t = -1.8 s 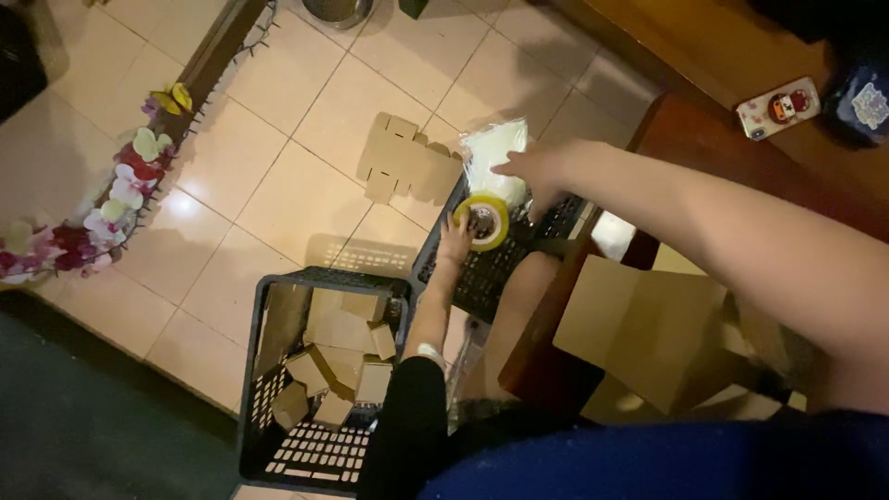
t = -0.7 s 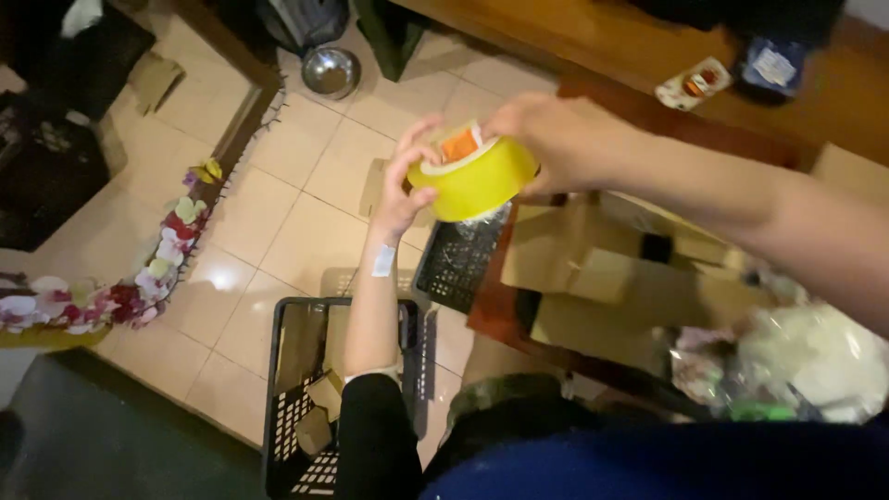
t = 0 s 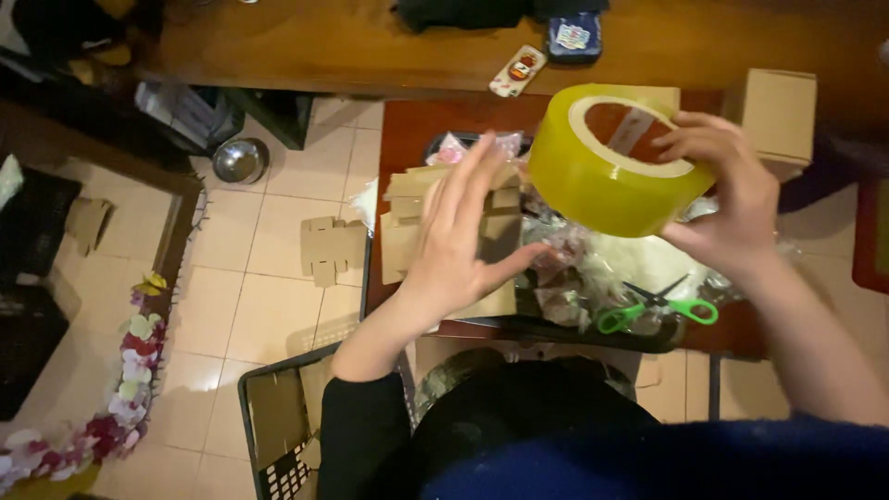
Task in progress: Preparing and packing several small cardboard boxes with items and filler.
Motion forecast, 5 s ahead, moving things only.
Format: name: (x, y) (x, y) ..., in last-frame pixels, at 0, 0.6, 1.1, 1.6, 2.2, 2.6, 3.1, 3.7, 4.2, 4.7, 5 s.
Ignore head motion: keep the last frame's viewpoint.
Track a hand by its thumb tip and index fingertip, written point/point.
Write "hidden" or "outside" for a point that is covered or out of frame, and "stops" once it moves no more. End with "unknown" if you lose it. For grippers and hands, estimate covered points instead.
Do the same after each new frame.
yellow packing tape roll: (621, 160) (618, 210) (640, 208) (622, 239) (613, 230) (617, 237) (630, 237) (609, 250) (611, 252) (621, 224) (611, 232)
left hand: (542, 249)/(497, 153) (613, 292)/(566, 145) (643, 288)/(634, 208) (628, 316)/(578, 176) (645, 286)/(572, 190) (616, 251)/(630, 256) (616, 259)/(598, 178) (599, 236)/(607, 194) (580, 239)/(617, 203) (596, 246)/(559, 174) (621, 299)/(559, 183)
right hand: (632, 201)/(669, 155) (621, 280)/(674, 179) (670, 283)/(672, 193) (674, 304)/(650, 202) (668, 280)/(659, 222) (669, 287)/(663, 224) (677, 295)/(662, 233) (638, 286)/(634, 249) (631, 278)/(615, 258) (662, 266)/(627, 221) (643, 281)/(619, 224)

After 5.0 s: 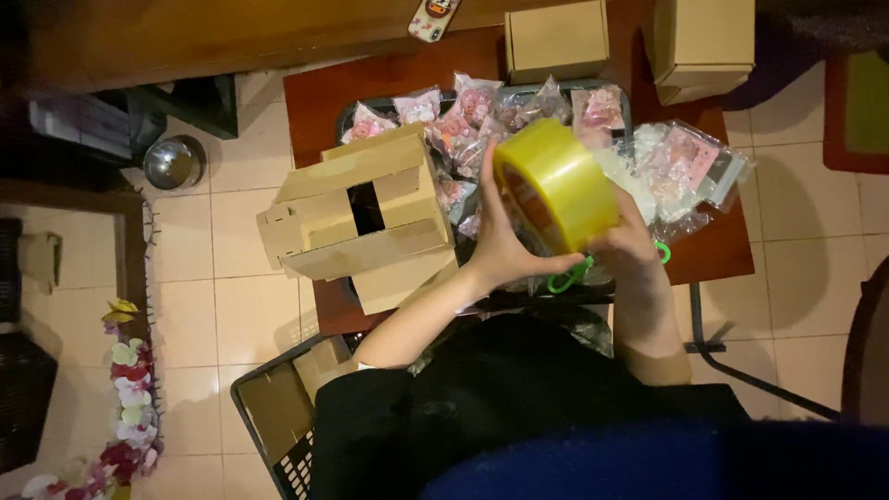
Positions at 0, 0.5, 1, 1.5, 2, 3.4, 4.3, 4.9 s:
yellow packing tape roll: (556, 186) (552, 196) (550, 186) (571, 214) (547, 218) (545, 219) (548, 220) (552, 242)
left hand: (578, 259)/(487, 143) (573, 266)/(488, 151) (564, 256)/(491, 140) (550, 231)/(508, 183) (527, 232)/(507, 188) (526, 232)/(509, 188) (528, 235)/(512, 194) (532, 241)/(531, 197)
right hand: (598, 234)/(567, 171) (598, 257)/(568, 199) (577, 249)/(576, 171) (589, 243)/(651, 190) (573, 242)/(616, 226) (565, 234)/(632, 205) (568, 241)/(631, 212) (614, 241)/(610, 231)

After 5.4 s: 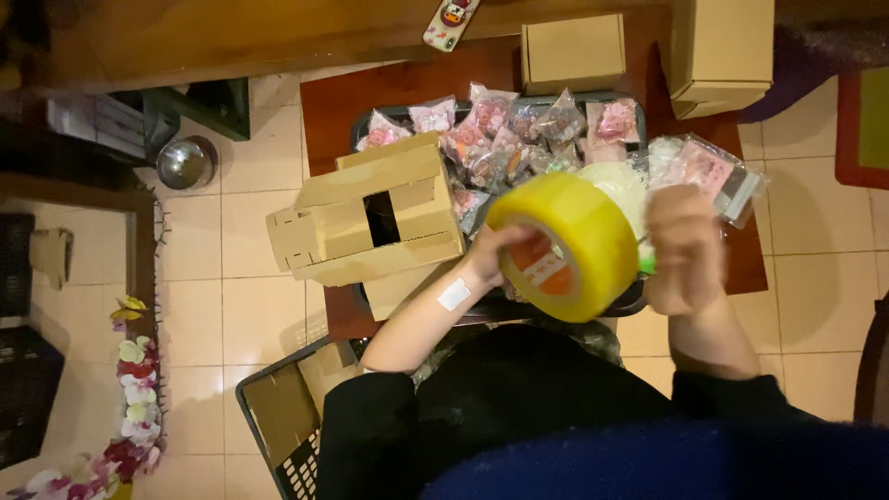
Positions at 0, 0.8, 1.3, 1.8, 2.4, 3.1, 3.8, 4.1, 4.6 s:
yellow packing tape roll: (561, 246) (562, 219) (567, 248) (506, 278) (484, 276) (500, 263) (544, 245) (531, 255) (548, 271)
left hand: (521, 226)/(539, 188) (545, 239)/(517, 204) (554, 269)/(521, 221) (480, 285)/(466, 252) (484, 295)/(437, 257) (477, 288)/(454, 241) (601, 317)/(553, 281) (568, 301)/(554, 293) (523, 255)/(518, 267)
right hand: (667, 245)/(662, 251) (633, 249)/(642, 240) (649, 252)/(662, 255) (684, 248)/(676, 275) (558, 251)/(569, 256) (639, 232)/(631, 264) (658, 245)/(637, 274) (612, 270)/(610, 296) (578, 368)/(570, 261)

